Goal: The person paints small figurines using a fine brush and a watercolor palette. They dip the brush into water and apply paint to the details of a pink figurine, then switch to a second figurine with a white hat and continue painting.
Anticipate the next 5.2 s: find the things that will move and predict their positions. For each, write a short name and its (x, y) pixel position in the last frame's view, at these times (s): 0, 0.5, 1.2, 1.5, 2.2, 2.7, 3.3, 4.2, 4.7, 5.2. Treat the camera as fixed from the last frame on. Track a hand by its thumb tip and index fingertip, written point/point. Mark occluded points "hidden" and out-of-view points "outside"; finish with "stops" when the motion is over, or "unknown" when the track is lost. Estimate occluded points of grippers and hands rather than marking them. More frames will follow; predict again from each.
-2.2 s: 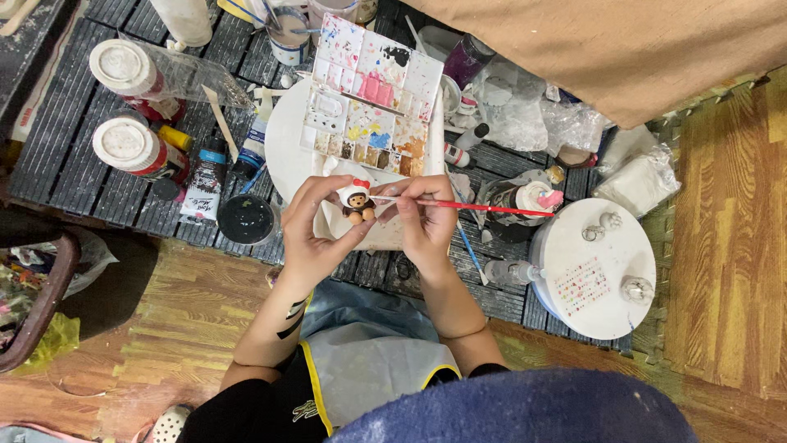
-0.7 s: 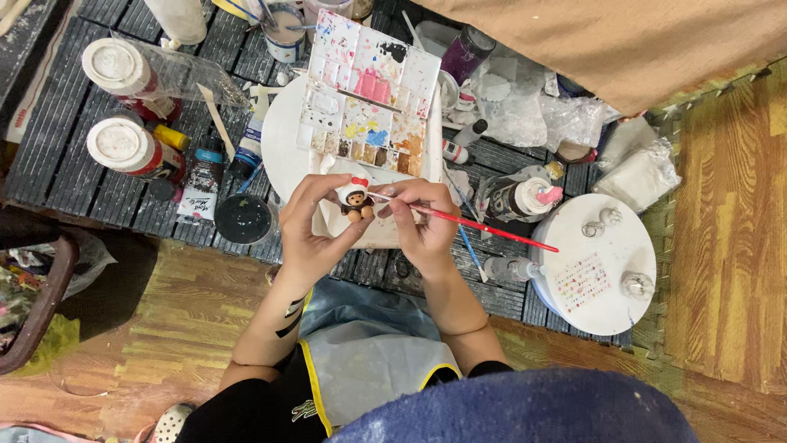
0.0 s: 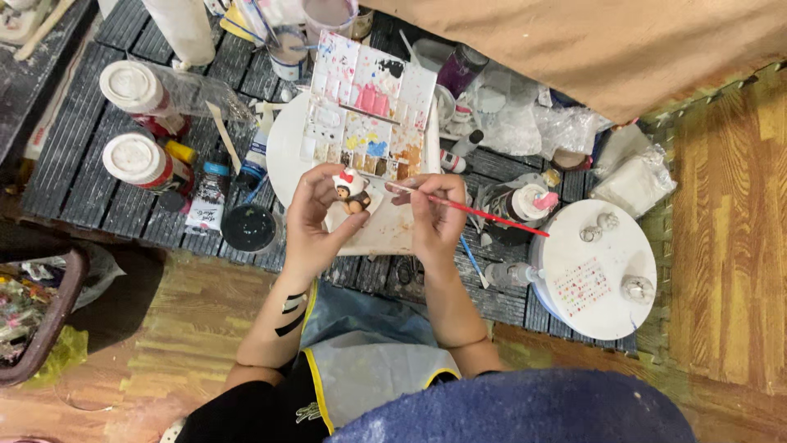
brown figurine with white hat and red bow: (350, 191) (348, 180) (353, 259) (377, 266) (385, 256) (369, 245) stops
fine red-handled paintbrush: (467, 209) (475, 237) (471, 353) (427, 361) (417, 333) (468, 319) (448, 323) (460, 321) (446, 320) (441, 325)
left hand: (367, 215)/(341, 169) (315, 179)/(368, 180) (326, 269)/(372, 247) (355, 286)/(389, 248) (374, 277)/(396, 242) (344, 253)/(385, 233) (345, 256)/(388, 240) (344, 254)/(383, 234) (347, 258)/(382, 233) (351, 263)/(378, 236)
right hand: (417, 193)/(426, 189) (437, 215)/(437, 209) (431, 316)/(425, 302) (402, 323)/(424, 324) (392, 303)/(412, 306) (461, 299)/(452, 276) (415, 289)/(429, 285) (434, 292)/(443, 286) (415, 289)/(425, 287) (408, 289)/(414, 287)

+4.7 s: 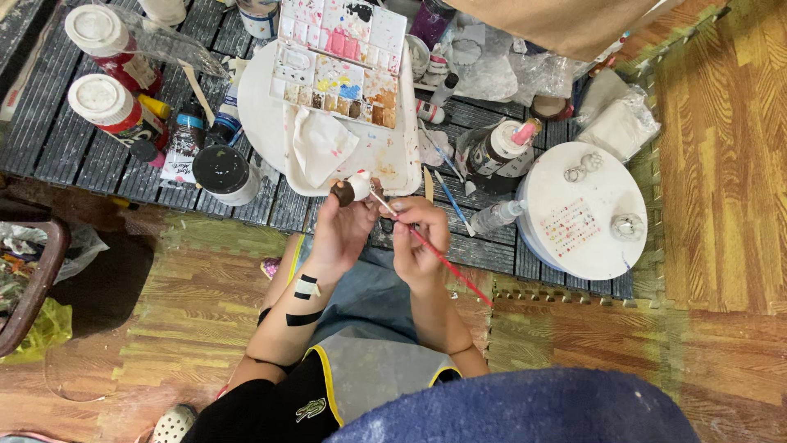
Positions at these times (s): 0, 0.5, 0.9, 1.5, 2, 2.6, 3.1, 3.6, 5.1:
brown figurine with white hat and red bow: (352, 188) (354, 190) (353, 195) (352, 196) (354, 198) (355, 195) (357, 194) (338, 178) (271, 116)
fine red-handled paintbrush: (430, 247) (425, 251) (429, 244) (443, 243) (448, 223) (439, 227) (435, 231) (453, 223) outside
left hand: (328, 195)/(364, 175) (334, 201)/(360, 179) (333, 206)/(361, 179) (334, 211)/(369, 185) (335, 212)/(368, 183) (338, 211)/(370, 184) (341, 212)/(367, 183) (344, 201)/(339, 163) (276, 129)/(258, 101)
right hand: (398, 220)/(407, 216) (391, 219)/(397, 215) (398, 214)/(403, 209) (408, 214)/(413, 208) (415, 202)/(412, 198) (409, 206)/(412, 200) (403, 208)/(408, 202) (419, 191)/(421, 186) outside

